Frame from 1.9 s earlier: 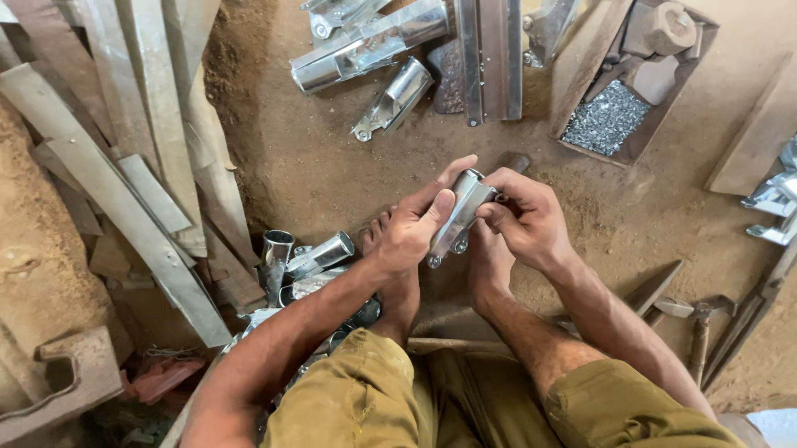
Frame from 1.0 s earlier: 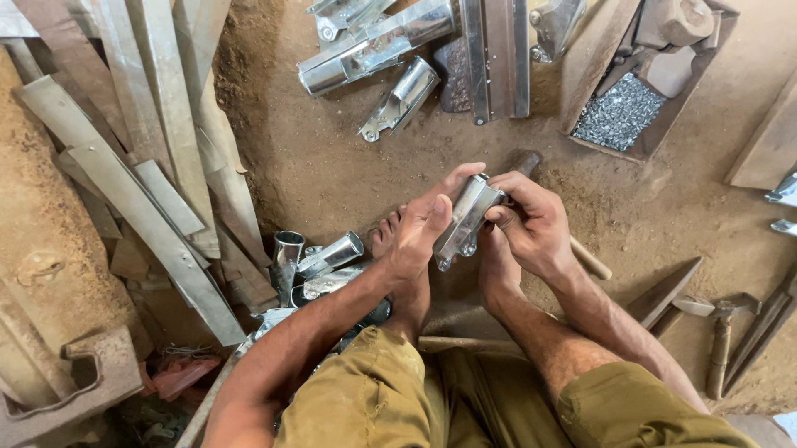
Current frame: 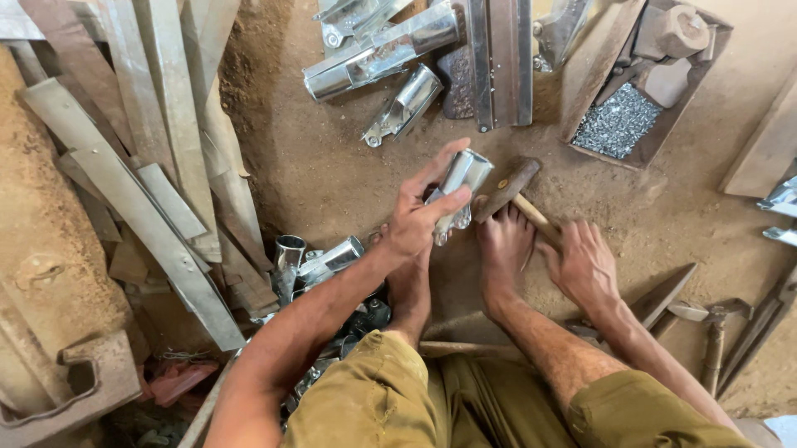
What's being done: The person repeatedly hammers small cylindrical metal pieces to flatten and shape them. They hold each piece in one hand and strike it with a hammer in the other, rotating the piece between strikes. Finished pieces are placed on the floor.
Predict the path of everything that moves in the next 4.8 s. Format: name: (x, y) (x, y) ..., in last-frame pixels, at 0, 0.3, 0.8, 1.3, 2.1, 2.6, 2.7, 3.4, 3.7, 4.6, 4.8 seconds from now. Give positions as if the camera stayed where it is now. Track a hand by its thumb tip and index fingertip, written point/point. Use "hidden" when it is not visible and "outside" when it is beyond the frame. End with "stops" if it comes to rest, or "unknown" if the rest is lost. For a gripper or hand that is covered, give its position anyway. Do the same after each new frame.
shiny cylindrical metal piece with tab: (458, 189) (467, 164) (463, 157) (464, 154) (469, 149) (465, 147) (465, 150) (466, 145) (464, 151) (428, 194) (446, 173)
wooden-handled hammer: (530, 212) (536, 212) (573, 205) (591, 209) (626, 251) (578, 172) (621, 239) (789, 310) (551, 225) (538, 231) (538, 231)
left hand: (466, 195)/(463, 143) (474, 167)/(468, 113) (470, 158)/(466, 103) (471, 156)/(469, 104) (478, 149)/(477, 92) (476, 148)/(479, 91) (476, 149)/(476, 92) (481, 147)/(481, 89) (478, 158)/(478, 93) (444, 192)/(431, 173) (452, 219)/(441, 155)
right hand: (541, 244)/(561, 222) (501, 216)/(501, 199) (489, 215)/(489, 207) (487, 219)/(487, 209) (495, 210)/(494, 199) (487, 199)/(490, 193) (487, 200)/(490, 195) (490, 201)/(491, 195) (489, 209)/(492, 189) (473, 209)/(483, 191) (480, 204)/(501, 197)

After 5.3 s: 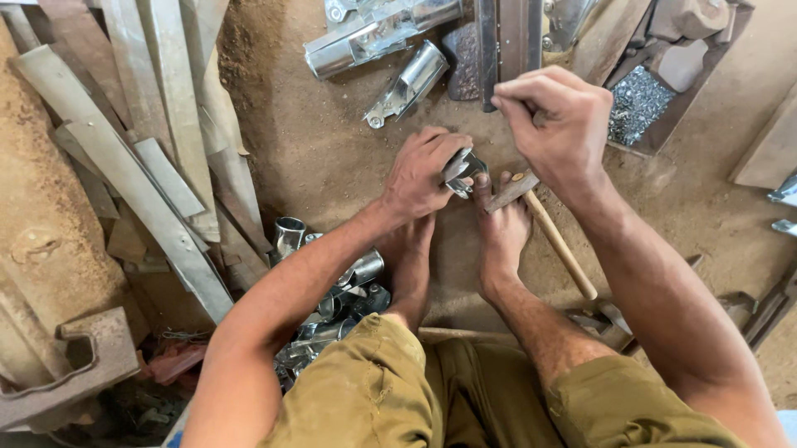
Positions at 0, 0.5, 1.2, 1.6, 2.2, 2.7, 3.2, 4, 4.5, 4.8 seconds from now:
shiny cylindrical metal piece with tab: (462, 172) (459, 176) (459, 178) (458, 175) (440, 110) (446, 122) stops
wooden-handled hammer: (540, 218) (540, 218) hidden hidden (554, 200) (586, 165) (590, 169) (560, 135) (559, 152) (555, 144)
left hand: (464, 181)/(469, 141) (455, 176)/(472, 142) (459, 176)/(478, 142) (477, 186)/(487, 147) (452, 121)/(450, 95) (455, 121)/(455, 104) (454, 119)/(455, 100) stops
right hand: (508, 97)/(509, 94) (519, 112)/(523, 104) (478, 150)/(482, 130) (483, 173)/(487, 149) (574, 255)/(582, 245) (598, 232)/(610, 213) (591, 199)/(608, 201) (579, 207)/(583, 199) (579, 217)/(589, 225) (574, 212)/(584, 221)

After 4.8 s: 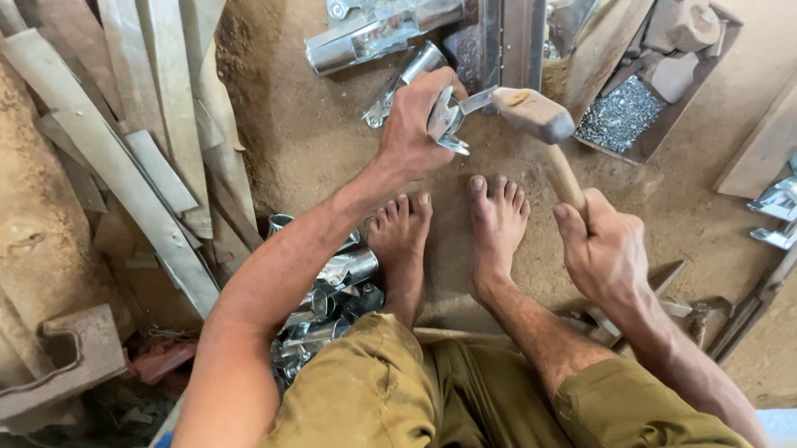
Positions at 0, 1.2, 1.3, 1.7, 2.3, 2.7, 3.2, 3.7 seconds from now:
shiny cylindrical metal piece with tab: (448, 121) (443, 90) (460, 81) (480, 82) (482, 85) stops
wooden-handled hammer: (549, 149) (601, 201) (591, 177) (608, 169) (572, 138) (592, 133) (565, 156) (582, 188)
left hand: (451, 123)/(456, 100) (462, 131)/(460, 57) (477, 113)/(482, 44) (486, 109)/(497, 50) (486, 108)/(496, 53) (487, 103)/(494, 53) (483, 105)/(494, 56) (481, 101)/(499, 58)
right hand: (566, 217)/(575, 226) (595, 248)/(615, 224) (594, 238)/(611, 210) (607, 229)/(633, 185) (608, 217)/(619, 166) (603, 211)/(621, 150) (585, 220)/(604, 169) (585, 217)/(598, 195)

